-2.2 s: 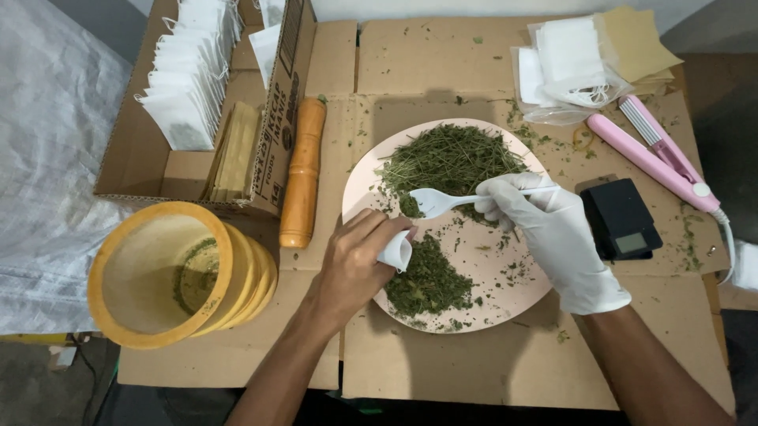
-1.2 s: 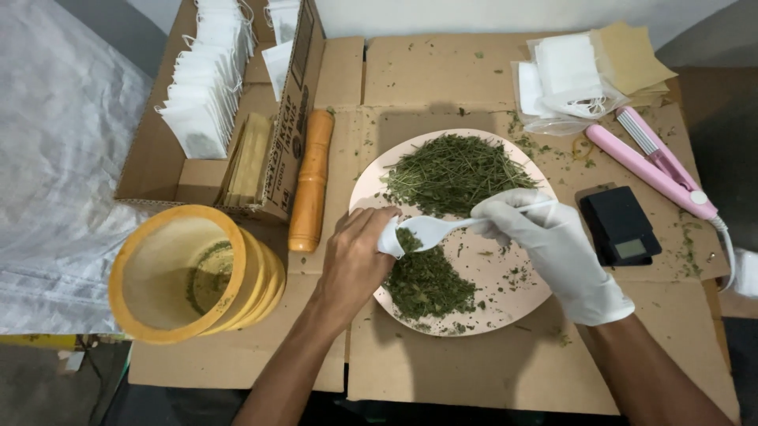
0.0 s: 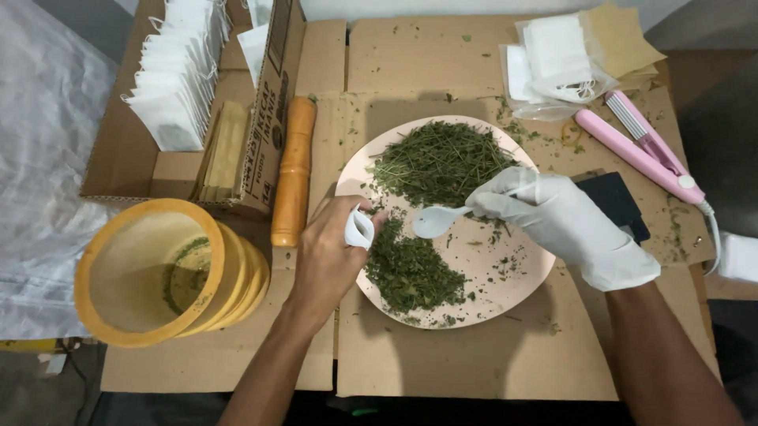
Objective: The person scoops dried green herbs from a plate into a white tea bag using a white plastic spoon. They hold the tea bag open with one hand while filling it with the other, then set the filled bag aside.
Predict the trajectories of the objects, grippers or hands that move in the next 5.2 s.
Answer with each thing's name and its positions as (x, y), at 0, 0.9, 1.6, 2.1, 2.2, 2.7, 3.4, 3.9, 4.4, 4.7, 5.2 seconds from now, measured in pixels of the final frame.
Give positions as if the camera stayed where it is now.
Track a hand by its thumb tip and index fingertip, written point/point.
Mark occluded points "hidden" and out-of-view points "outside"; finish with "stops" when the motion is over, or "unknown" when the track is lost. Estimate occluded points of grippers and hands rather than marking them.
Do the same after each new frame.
white plastic spoon: (455, 213) (441, 206) (452, 210) (454, 209) (456, 208) (469, 257) (469, 257) (469, 257) (465, 255) stops
white drawstring tea bag: (359, 230) (353, 226) (354, 226) (353, 234) (352, 232) (378, 231) (426, 214) (433, 221) (438, 212) (435, 217) (391, 202)
left hand: (384, 222)/(371, 208) (376, 214)/(361, 210) (392, 230)/(365, 213) (389, 231)/(358, 234) (387, 230)/(359, 229) (371, 257)/(394, 202) (411, 209)/(415, 207) (426, 227)/(428, 221) (421, 224)/(423, 213) (427, 233)/(426, 214) (390, 204)/(389, 196)
right hand: (475, 200)/(468, 212) (457, 201)/(451, 199) (477, 186)/(471, 198) (480, 186)/(475, 194) (483, 187)/(477, 195) (540, 267)/(502, 235) (448, 214)/(448, 203) (441, 217)/(444, 204) (425, 239)/(431, 220) (430, 245)/(435, 223) (472, 287)/(473, 275)

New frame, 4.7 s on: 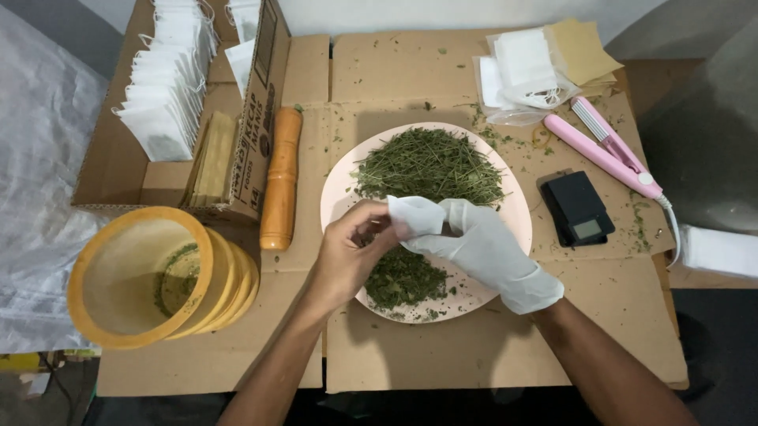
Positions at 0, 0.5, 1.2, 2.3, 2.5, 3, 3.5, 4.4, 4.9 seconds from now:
white plastic spoon: (443, 253) (440, 252) (467, 219) (449, 245) (451, 242) (461, 256) (468, 255) (476, 256) (467, 258)
white drawstring tea bag: (416, 218) (372, 204) (384, 234) (400, 258) (404, 255) (411, 265) stops
left hand: (408, 233)/(406, 214) (372, 206)/(370, 198) (375, 212)/(367, 232) (403, 233)/(414, 243) (401, 228)/(417, 224) (416, 259)/(426, 240) (419, 257)/(422, 242) (415, 257)/(418, 245) (422, 262)/(431, 243)
right hand: (412, 244)/(416, 223) (453, 284)/(454, 273) (488, 235)/(481, 216) (452, 259)/(444, 237) (463, 253)/(456, 234) (477, 264)/(468, 241) (491, 264)/(473, 241) (498, 265)/(481, 244) (474, 270)/(469, 248)

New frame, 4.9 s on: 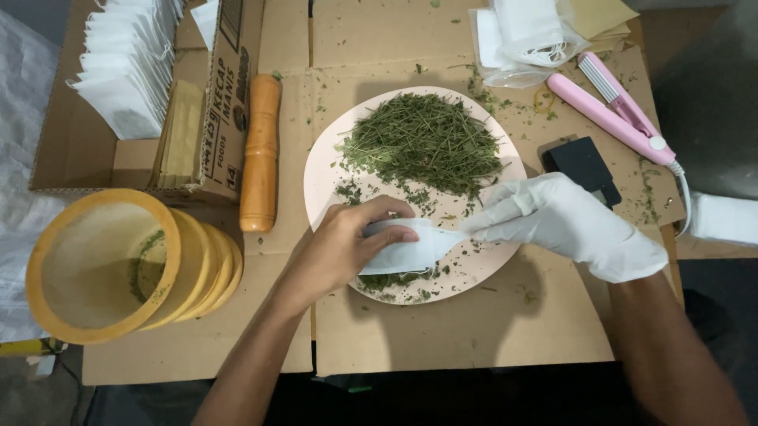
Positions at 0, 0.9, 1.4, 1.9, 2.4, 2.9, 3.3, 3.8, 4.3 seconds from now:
white plastic spoon: (459, 235) (456, 243) (457, 235) (452, 238) (462, 178) (458, 181) (464, 212) (477, 210) (467, 222)
white drawstring tea bag: (398, 246) (400, 250) (397, 244) (393, 245) (380, 232) (378, 227) (377, 228) (381, 229) (382, 232)
left hand: (410, 241)/(419, 220) (407, 243)/(418, 222) (401, 237)/(412, 219) (396, 238)/(407, 220) (382, 216)/(392, 196) (379, 208)/(388, 190) (376, 206)/(383, 192) (380, 211)/(387, 197) (384, 212)/(393, 200)
right hand: (467, 248)/(461, 224) (467, 250)/(458, 225) (469, 243)/(463, 217) (463, 254)/(458, 228) (471, 187)/(468, 170) (468, 201)/(463, 176) (483, 221)/(472, 199) (499, 218)/(488, 194) (486, 229)/(478, 205)

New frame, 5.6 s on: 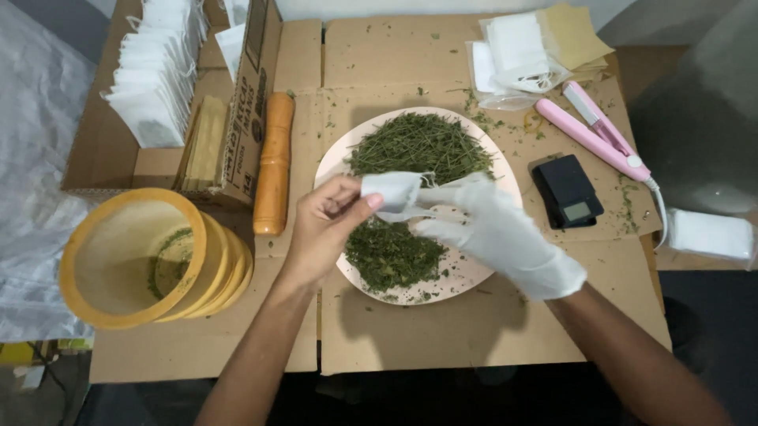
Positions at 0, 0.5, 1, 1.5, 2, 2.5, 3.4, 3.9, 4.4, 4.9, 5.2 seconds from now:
white drawstring tea bag: (391, 194) (396, 194) (398, 197) (419, 193) (416, 202) (361, 182) (371, 179) (390, 184) (410, 191) (412, 196) (398, 189)
left hand: (379, 200)/(379, 191) (382, 201)/(385, 196) (381, 202)/(385, 198) (404, 219)/(400, 192) (404, 217)/(403, 202) (354, 200)/(350, 191) (369, 194)/(369, 180) (378, 200)/(381, 193) (389, 204)/(390, 192) (393, 214)/(395, 197) (386, 207)/(386, 199)
right hand: (411, 240)/(411, 203) (413, 197)/(415, 183) (403, 229)/(406, 210) (412, 228)/(405, 207) (416, 229)/(422, 206) (501, 187)/(509, 166) (438, 201)/(435, 159) (390, 214)/(394, 200) (387, 223)/(389, 201) (378, 232)/(391, 197) (398, 219)/(413, 206)

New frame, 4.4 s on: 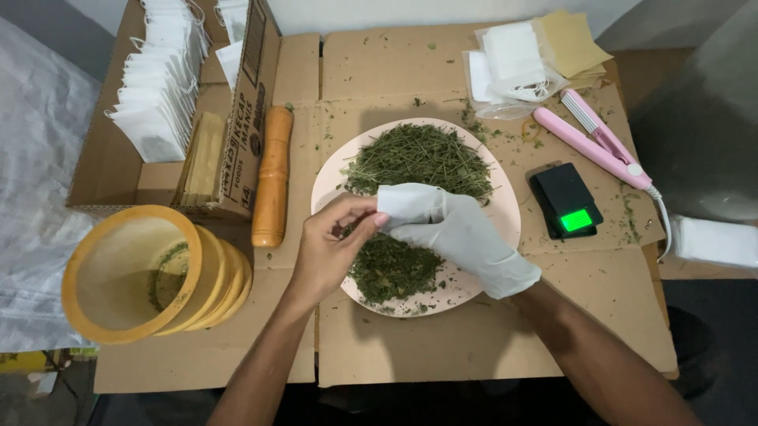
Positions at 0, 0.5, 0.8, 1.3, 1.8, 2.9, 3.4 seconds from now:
white drawstring tea bag: (405, 205) (408, 209) (393, 202) (386, 200) (404, 219) (571, 177) (565, 181)
left hand: (382, 219)/(384, 207) (387, 228)/(389, 212) (380, 222)/(380, 213) (386, 226)/(389, 218) (393, 241)/(386, 206) (384, 227)/(380, 203) (367, 213)/(369, 200)
right hand: (380, 239)/(383, 215) (371, 248)/(386, 211) (391, 234)/(407, 220) (395, 229)/(400, 214) (419, 205)/(425, 199) (604, 155)/(650, 134) (625, 162)/(641, 172)

